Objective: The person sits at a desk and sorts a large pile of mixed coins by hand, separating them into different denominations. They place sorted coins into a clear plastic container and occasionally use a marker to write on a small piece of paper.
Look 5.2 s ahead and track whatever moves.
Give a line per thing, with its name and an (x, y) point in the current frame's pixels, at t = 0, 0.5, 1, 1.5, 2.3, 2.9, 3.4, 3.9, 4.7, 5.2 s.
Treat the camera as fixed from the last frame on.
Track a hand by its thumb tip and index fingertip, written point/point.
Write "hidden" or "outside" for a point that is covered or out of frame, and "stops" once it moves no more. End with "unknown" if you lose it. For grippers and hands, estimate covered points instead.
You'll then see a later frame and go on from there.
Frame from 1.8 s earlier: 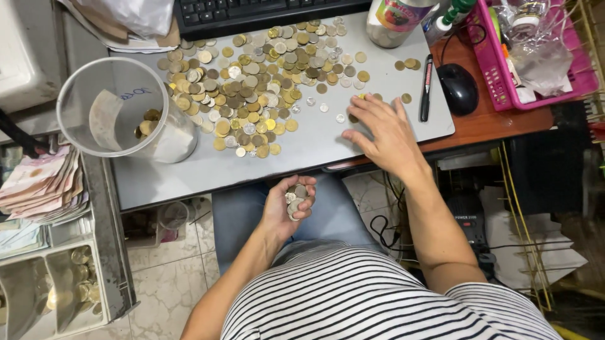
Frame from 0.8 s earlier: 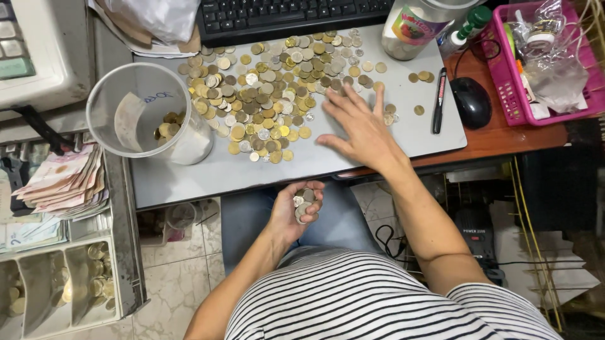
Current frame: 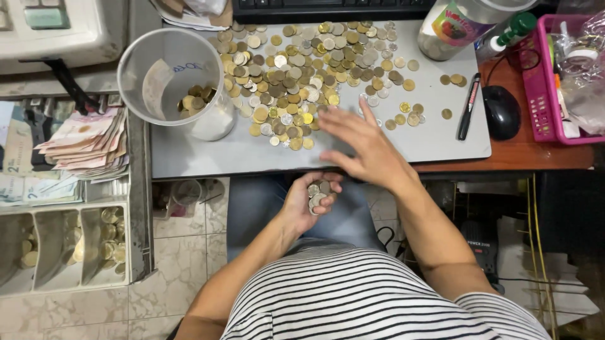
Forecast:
handful of silver coins: (318, 195) (316, 197) (314, 198) (308, 198) (278, 200) (267, 199) (262, 201) stops
left hand: (323, 173)/(339, 176) (320, 175)/(339, 178) (320, 174)/(329, 177) (312, 176)/(329, 178) (281, 176)/(295, 176) (268, 177)/(285, 175) (263, 177)/(276, 177) stops
right hand: (319, 160)/(314, 125) (311, 140)/(314, 103) (321, 208)/(315, 189) (304, 150)/(305, 117) (273, 169)/(270, 131) (257, 164)/(258, 127) (255, 174)/(250, 136) (244, 197)/(234, 170) (248, 177)/(241, 138) (257, 204)/(246, 180)

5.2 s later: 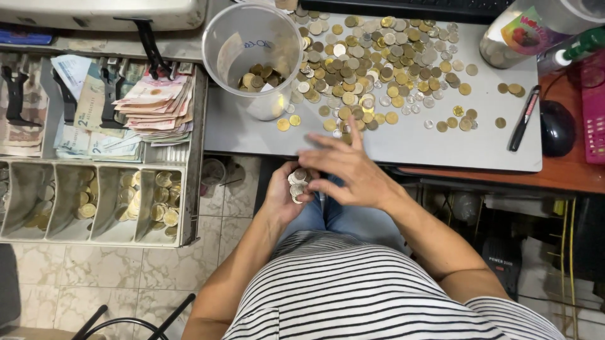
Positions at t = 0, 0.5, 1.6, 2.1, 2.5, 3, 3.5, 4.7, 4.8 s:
handful of silver coins: (298, 184) (299, 183) (413, 95) hidden hidden hidden hidden hidden hidden
left hand: (301, 162)/(312, 166) (303, 163)/(319, 163) (436, 47)/(440, 78) unknown
right hand: (307, 187)/(297, 162) (304, 143)/(316, 105) (515, 107)/(515, 103) (517, 117)/(518, 114) (509, 113)/(510, 111) (435, 39)/(453, 17) (386, 103)/(372, 80) (404, 159)/(413, 128) (399, 155)/(409, 125)

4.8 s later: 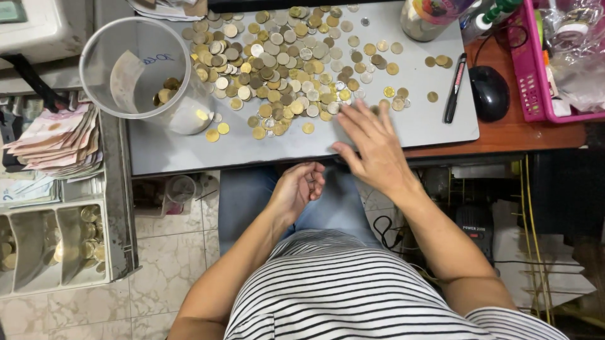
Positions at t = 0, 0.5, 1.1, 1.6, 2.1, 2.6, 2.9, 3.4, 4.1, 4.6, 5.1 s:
handful of silver coins: hidden hidden (307, 177) (306, 183) (299, 184) (297, 188) (299, 187) (295, 194) (290, 191) (295, 190) (295, 188)
left hand: (314, 165)/(321, 168) (307, 165)/(315, 167) (313, 165)/(319, 172) (313, 164)/(328, 168) (308, 164)/(323, 170) (306, 165)/(320, 171) (308, 166)/(321, 171) (305, 168)/(319, 179) (298, 167)/(313, 174) (301, 166)/(317, 172) (303, 166)/(317, 172)
right hand: (328, 149)/(332, 118) (327, 132)/(333, 105) (315, 187)/(308, 166) (322, 175)/(319, 149) (312, 142)/(313, 109) (301, 134)/(309, 108) (301, 162)/(304, 132) (290, 133)/(294, 96) (273, 153)/(264, 120) (298, 141)/(292, 105) (293, 166)/(285, 124)

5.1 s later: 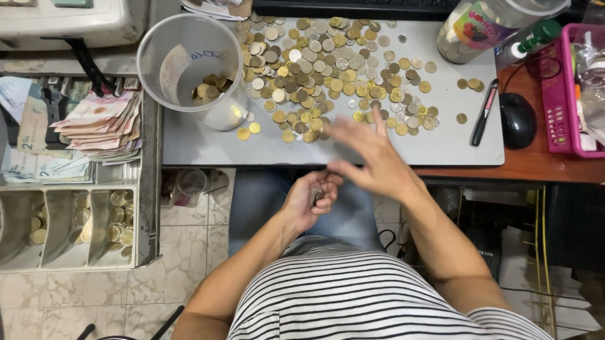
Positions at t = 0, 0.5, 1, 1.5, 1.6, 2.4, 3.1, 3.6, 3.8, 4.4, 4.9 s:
left hand: (326, 172)/(340, 180) (329, 172)/(343, 179) (330, 175)/(341, 184) (336, 173)/(347, 175) (336, 173)/(347, 174) (330, 170)/(344, 176) (330, 172)/(344, 178) (336, 180)/(347, 175) (333, 180)/(345, 174) (332, 173)/(342, 184) (333, 172)/(345, 181)
right hand: (324, 172)/(322, 130) (338, 151)/(349, 108) (313, 113)/(317, 64) (343, 159)/(345, 118) (342, 164)/(346, 121) (336, 191)/(339, 155) (313, 157)/(317, 112) (321, 139)/(328, 99) (333, 152)/(341, 116) (306, 102)/(305, 49) (344, 129)/(327, 110)

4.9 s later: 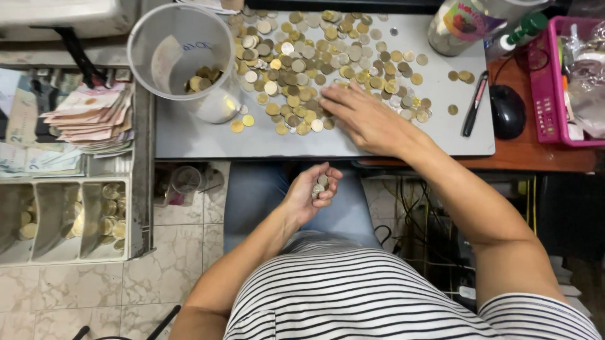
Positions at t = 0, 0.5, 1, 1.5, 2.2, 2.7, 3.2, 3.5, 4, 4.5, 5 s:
right hand: (337, 122)/(320, 103) (339, 170)/(335, 137) (318, 176)/(316, 139) (337, 153)/(349, 118) (320, 149)/(329, 116) (320, 145)/(326, 109) (328, 95)/(344, 49) (314, 129)/(314, 88) (329, 162)/(331, 121) (320, 160)/(324, 120) (323, 154)/(327, 115)

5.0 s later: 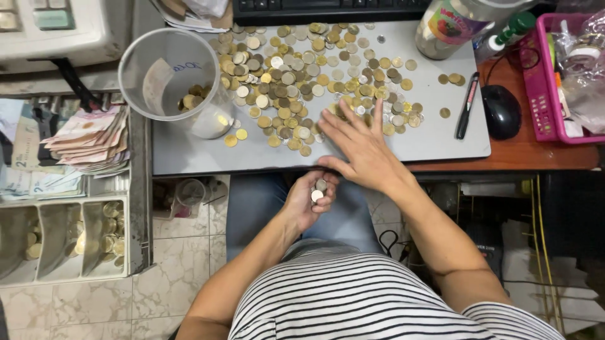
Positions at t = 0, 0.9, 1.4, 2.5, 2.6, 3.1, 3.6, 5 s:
right hand: (316, 164)/(318, 125) (326, 198)/(324, 149) (312, 122)/(329, 90) (329, 201)/(324, 159) (328, 181)/(325, 140) (340, 129)/(342, 116) (323, 155)/(319, 118) (322, 95)/(322, 72)

